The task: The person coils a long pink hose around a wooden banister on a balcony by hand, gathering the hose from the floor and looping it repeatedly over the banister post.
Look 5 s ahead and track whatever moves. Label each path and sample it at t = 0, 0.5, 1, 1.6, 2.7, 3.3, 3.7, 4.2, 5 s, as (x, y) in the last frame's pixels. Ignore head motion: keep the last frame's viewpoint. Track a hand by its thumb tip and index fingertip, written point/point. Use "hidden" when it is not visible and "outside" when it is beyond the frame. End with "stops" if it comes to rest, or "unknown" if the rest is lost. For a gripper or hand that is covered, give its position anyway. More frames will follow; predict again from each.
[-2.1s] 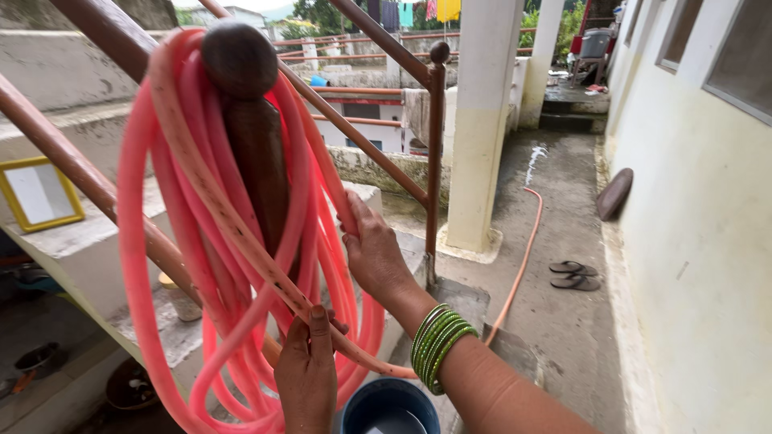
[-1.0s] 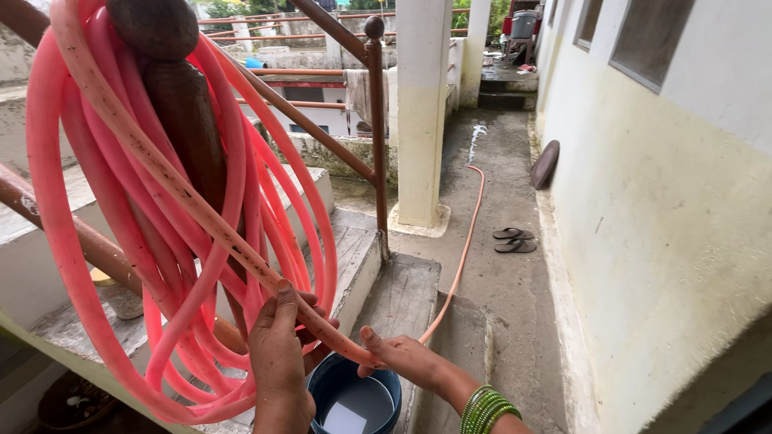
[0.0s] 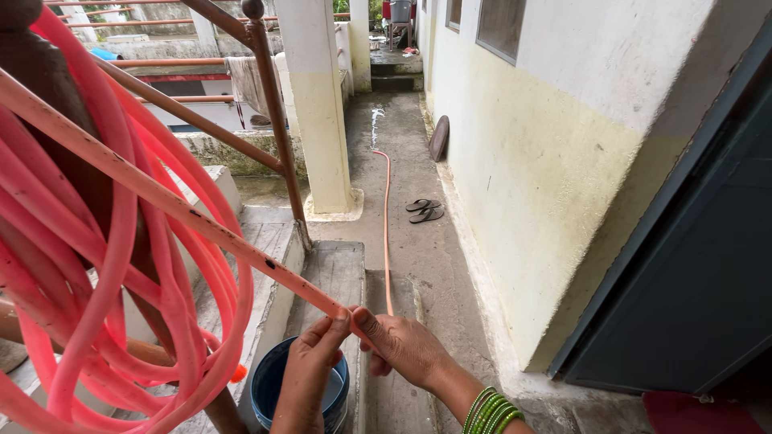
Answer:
long pink hose: (157, 205) (181, 220) (213, 228) (241, 249) (351, 257) (381, 253) (402, 300) (390, 326) (444, 208)
left hand: (338, 313)/(352, 321) (336, 288)/(368, 314) (353, 269)/(377, 281) (484, 338)/(478, 331) (436, 260)/(470, 292) (485, 240)/(480, 258) (523, 263)/(505, 291) (513, 256)/(495, 280) (415, 239)/(412, 229)
right hand: (367, 313)/(370, 354) (400, 372)/(396, 365) (435, 339)/(449, 350) (445, 270)/(466, 296) (504, 357)/(483, 344) (523, 302)/(523, 315) (523, 303)/(519, 296) (509, 309)/(497, 297) (534, 222)/(523, 238)

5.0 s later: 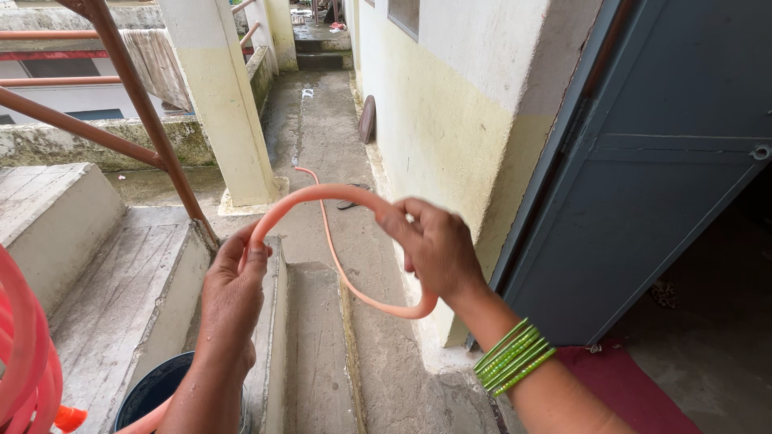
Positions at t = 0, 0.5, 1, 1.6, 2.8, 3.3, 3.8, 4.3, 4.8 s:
long pink hose: (289, 203) (290, 237) (304, 236) (272, 201) outside outside outside outside outside
left hand: (261, 241)/(267, 228) (284, 265)/(257, 247) (328, 244)/(315, 240) (260, 213)/(260, 212) (220, 273)/(266, 296) outside outside outside outside
right hand: (380, 213)/(382, 230) (349, 216)/(356, 233) (342, 233)/(354, 248) (358, 272)/(359, 282) (193, 128)/(195, 156) (41, 116)/(43, 148) outside outside outside

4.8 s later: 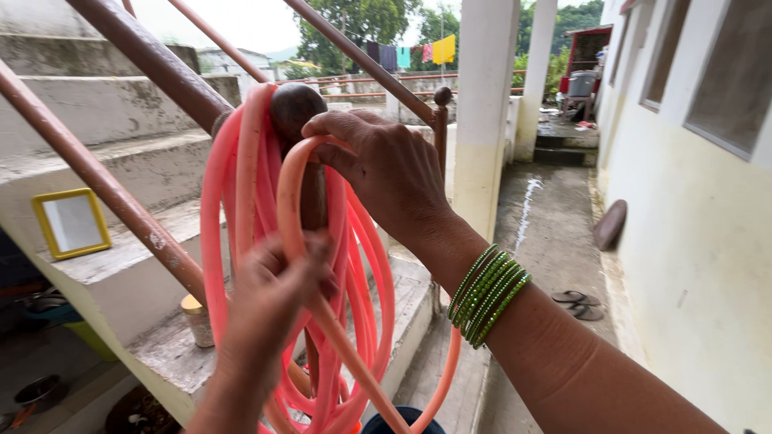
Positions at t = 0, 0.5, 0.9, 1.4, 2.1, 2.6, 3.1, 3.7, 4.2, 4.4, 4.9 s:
long pink hose: (289, 229) (289, 235) (291, 228) (293, 231) (295, 235) (291, 234) (296, 244) (286, 260) (282, 271) (278, 278) (271, 274)
left hand: (322, 240)/(331, 253) (252, 183)/(229, 154) (237, 102)/(226, 84) (241, 96)/(234, 92) (274, 127)/(248, 100) (241, 102)/(237, 93) (240, 132)/(238, 140) (221, 161)/(215, 160) (238, 173)/(219, 162) (240, 215)/(209, 188) (327, 355)/(332, 298)
right hand: (311, 150)/(314, 128) (316, 104)/(323, 84) (321, 91)/(317, 76) (330, 109)/(311, 94) (335, 129)/(322, 115) (320, 128)/(320, 119) (330, 149)/(319, 135) (340, 232)/(348, 204) (348, 331)/(338, 296) (352, 392)/(330, 356) (346, 419)/(351, 402)

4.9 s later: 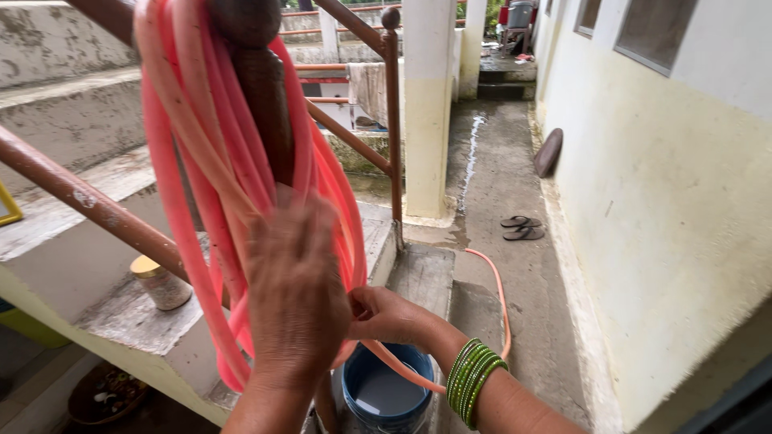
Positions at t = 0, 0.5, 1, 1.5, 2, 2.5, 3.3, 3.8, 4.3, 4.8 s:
long pink hose: (241, 193) (268, 224) (281, 222) (312, 224) (305, 225) (296, 228) (310, 233) (307, 232) (310, 229) (279, 226)
left hand: (322, 263)/(321, 202) (392, 316)/(388, 315) (410, 254)/(403, 256) (477, 270)/(479, 233) (470, 238)/(451, 231) (394, 234)/(378, 242) (486, 209)/(479, 207) (406, 184)/(380, 168) (443, 204)/(383, 175) (482, 247)/(472, 268)
right hand: (341, 331)/(341, 317) (386, 334)/(382, 303) (471, 325)/(473, 329) (467, 267)/(472, 282) (489, 313)/(487, 296) (541, 238)/(547, 232) (510, 233)/(509, 224) (540, 204)/(521, 185) (533, 108)/(520, 102) (484, 81)/(476, 84)

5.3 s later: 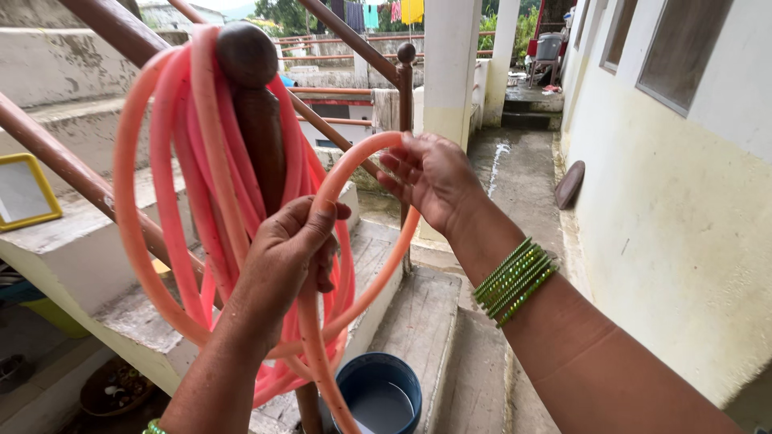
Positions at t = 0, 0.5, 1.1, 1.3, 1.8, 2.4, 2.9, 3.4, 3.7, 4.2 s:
long pink hose: (235, 217) (271, 246) (235, 191) (236, 192) (261, 168) (261, 182) (254, 177) (262, 188) (260, 187) (252, 217)
left hand: (330, 205)/(350, 223) (288, 144)/(314, 166) (274, 220)/(279, 239) (225, 150)/(229, 170) outside (228, 15)/(214, 18) (194, 46)/(176, 22) (205, 51)/(199, 38) (205, 98)/(178, 67) (233, 230)/(225, 226)
right hand: (406, 133)/(398, 139) (306, 141)/(296, 105) (333, 99)/(334, 80) (327, 86)/(326, 52) (331, 37)/outside (313, 106)/(300, 70) (324, 109)/(305, 62) (337, 140)/(305, 96) (337, 163)/(320, 117) (341, 225)/(352, 181)

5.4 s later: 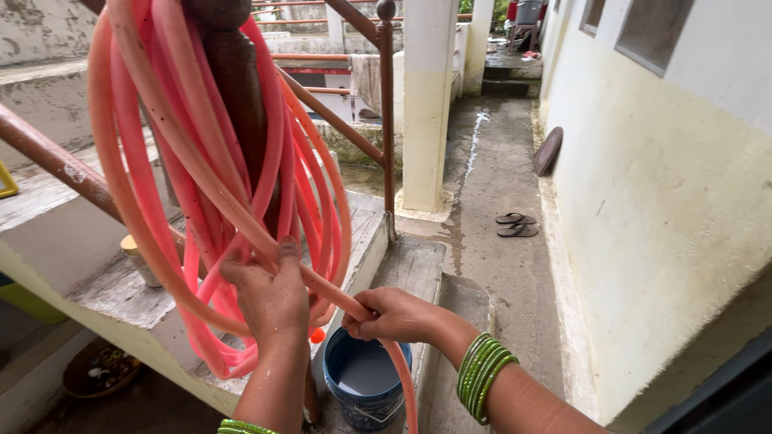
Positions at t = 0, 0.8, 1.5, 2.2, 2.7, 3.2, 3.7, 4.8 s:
long pink hose: (229, 205) (224, 202) (226, 188) (223, 180) (225, 168) (262, 166) (267, 154) (283, 137)
left hand: (283, 234)/(250, 249) (381, 263)/(363, 267) (380, 239)/(365, 240) (370, 259)/(369, 264) (395, 165)/(351, 130) (414, 131)/(405, 125) (443, 68)/(427, 56) outside
right hand: (354, 333)/(348, 326) (400, 306)/(392, 297) (482, 224)/(471, 219) (475, 107)/(478, 121) (505, 85)/(495, 96) (563, 103)/(536, 103) (499, 93)/(489, 79) (444, 62)/(457, 39)

